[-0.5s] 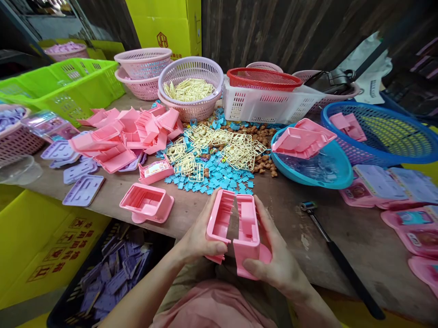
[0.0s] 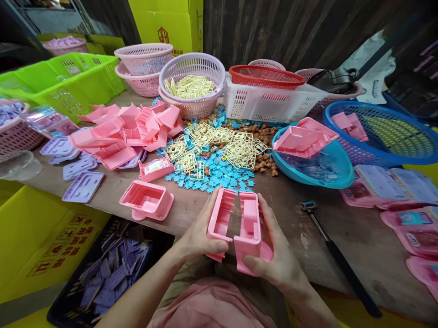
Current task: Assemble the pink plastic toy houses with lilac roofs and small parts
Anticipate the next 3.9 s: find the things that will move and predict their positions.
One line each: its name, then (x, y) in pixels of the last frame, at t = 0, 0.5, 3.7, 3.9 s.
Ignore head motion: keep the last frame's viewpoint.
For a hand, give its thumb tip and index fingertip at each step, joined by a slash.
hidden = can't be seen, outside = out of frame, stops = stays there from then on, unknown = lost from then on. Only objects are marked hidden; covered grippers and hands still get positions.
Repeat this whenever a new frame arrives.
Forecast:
pink ribbed toy house half: (220, 221) (223, 221) (229, 196) (234, 189)
left hand: (228, 250)/(225, 189) (230, 240)/(234, 191) (239, 217)/(228, 197) (255, 230)/(225, 192)

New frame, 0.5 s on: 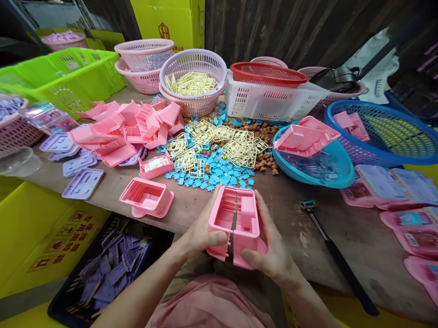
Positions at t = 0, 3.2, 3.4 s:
pink ribbed toy house half: (222, 219) (229, 194) (234, 187)
left hand: (230, 238)/(234, 190) (239, 215)/(228, 195) (255, 228)/(225, 190)

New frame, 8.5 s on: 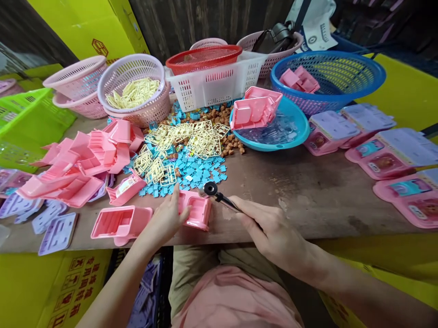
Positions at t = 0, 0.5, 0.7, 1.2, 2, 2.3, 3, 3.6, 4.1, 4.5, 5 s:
pink ribbed toy house half: (194, 218) (194, 216) (194, 219) (184, 214) (186, 218) (197, 218) (200, 207) (188, 200) (156, 213) stops
pink stepped toy house half: (197, 207) (197, 204) (198, 210) (189, 206) (191, 211) (193, 199) (199, 191) (190, 216) (160, 227) stops
small black-handled hammer: (248, 217) (232, 243) (252, 225) (245, 222) (226, 207) (286, 182) (310, 212) stops
pink stepped toy house half: (250, 113) (250, 113) (250, 113) (250, 113) (250, 113) (250, 113) (250, 113) (250, 113) (250, 113) (251, 108) (247, 180)
left hand: (188, 205)/(180, 185) (189, 205)/(181, 185) (191, 207)/(185, 183) (190, 218)/(170, 183) (185, 228)/(179, 193) (192, 240)/(169, 198) (181, 203)/(200, 203) (148, 234)/(153, 231) (138, 225)/(118, 209) (111, 157)/(103, 146) (119, 128)/(119, 119)
right hand: (240, 214)/(221, 198) (229, 243)/(209, 230) (241, 220)/(223, 205) (236, 217)/(222, 210) (218, 205)/(206, 197) (279, 179)/(273, 172) (238, 203)/(233, 185) (194, 222)/(191, 194) (208, 156)/(200, 135) (248, 98)/(249, 102) (247, 172)/(246, 178)

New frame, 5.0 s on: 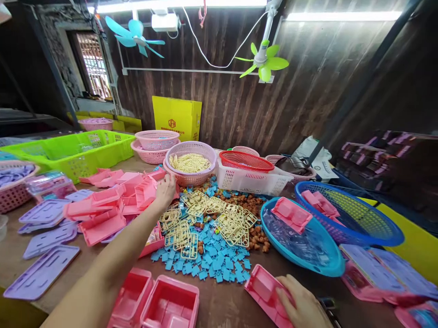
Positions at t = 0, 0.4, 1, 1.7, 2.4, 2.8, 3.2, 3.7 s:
pink ribbed toy house half: hidden (161, 180) outside outside outside stops
pink stepped toy house half: (270, 293) (272, 301) (285, 313) (277, 316) outside outside outside outside
left hand: (172, 184)/(174, 177) (156, 177)/(152, 173) outside/(250, 290) outside/(252, 290) outside/(238, 273) outside/(241, 274) outside/(241, 274) outside/(241, 275)
right hand: (277, 284)/(272, 292) (280, 290)/(269, 283) (290, 312)/(280, 295) outside/(273, 271) unknown

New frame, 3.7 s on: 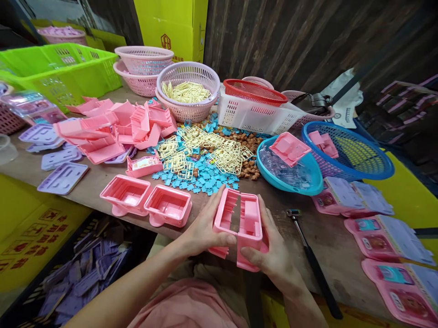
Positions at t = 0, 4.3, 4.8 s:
pink ribbed toy house half: (225, 219) hidden (264, 224)
pink stepped toy house half: (251, 230) hidden (264, 264)

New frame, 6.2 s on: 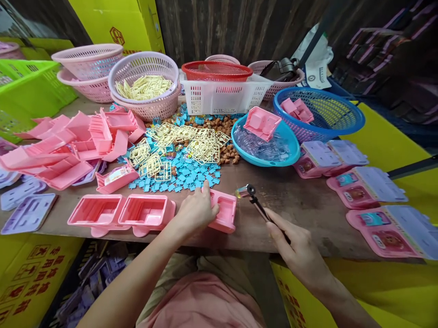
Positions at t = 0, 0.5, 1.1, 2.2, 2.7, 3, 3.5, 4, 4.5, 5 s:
small black-handled hammer: (274, 225) (271, 231) (292, 236) (239, 215) (298, 212) (293, 210) (292, 218) stops
pink ribbed toy house half: (220, 220) (221, 219) (219, 226) (206, 217) (219, 216) (209, 195) (222, 216) (199, 211) (184, 206) (184, 206)
pink stepped toy house half: (224, 208) (225, 207) (224, 213) (212, 208) (211, 192) (225, 203) (209, 199) (197, 229) (181, 220) (181, 220)
pink ribbed toy house half: hidden hidden hidden hidden hidden hidden hidden hidden (78, 130) (92, 135)
left hand: (214, 202)/(207, 183) (216, 203)/(208, 182) (217, 209)/(217, 184) (211, 226)/(196, 181) (210, 243)/(186, 184) (203, 203)/(207, 192) (200, 204)/(217, 213) (147, 210)/(143, 194) (121, 193)/(108, 175) (99, 145)/(104, 144)
right hand: (269, 223)/(257, 209) (270, 232)/(256, 212) (281, 235)/(271, 212) (237, 214)/(225, 200) (292, 206)/(289, 196) (280, 205)/(281, 188) (208, 226)/(230, 187) (215, 237)/(211, 203) (261, 137)/(269, 128) (261, 123)/(265, 126)

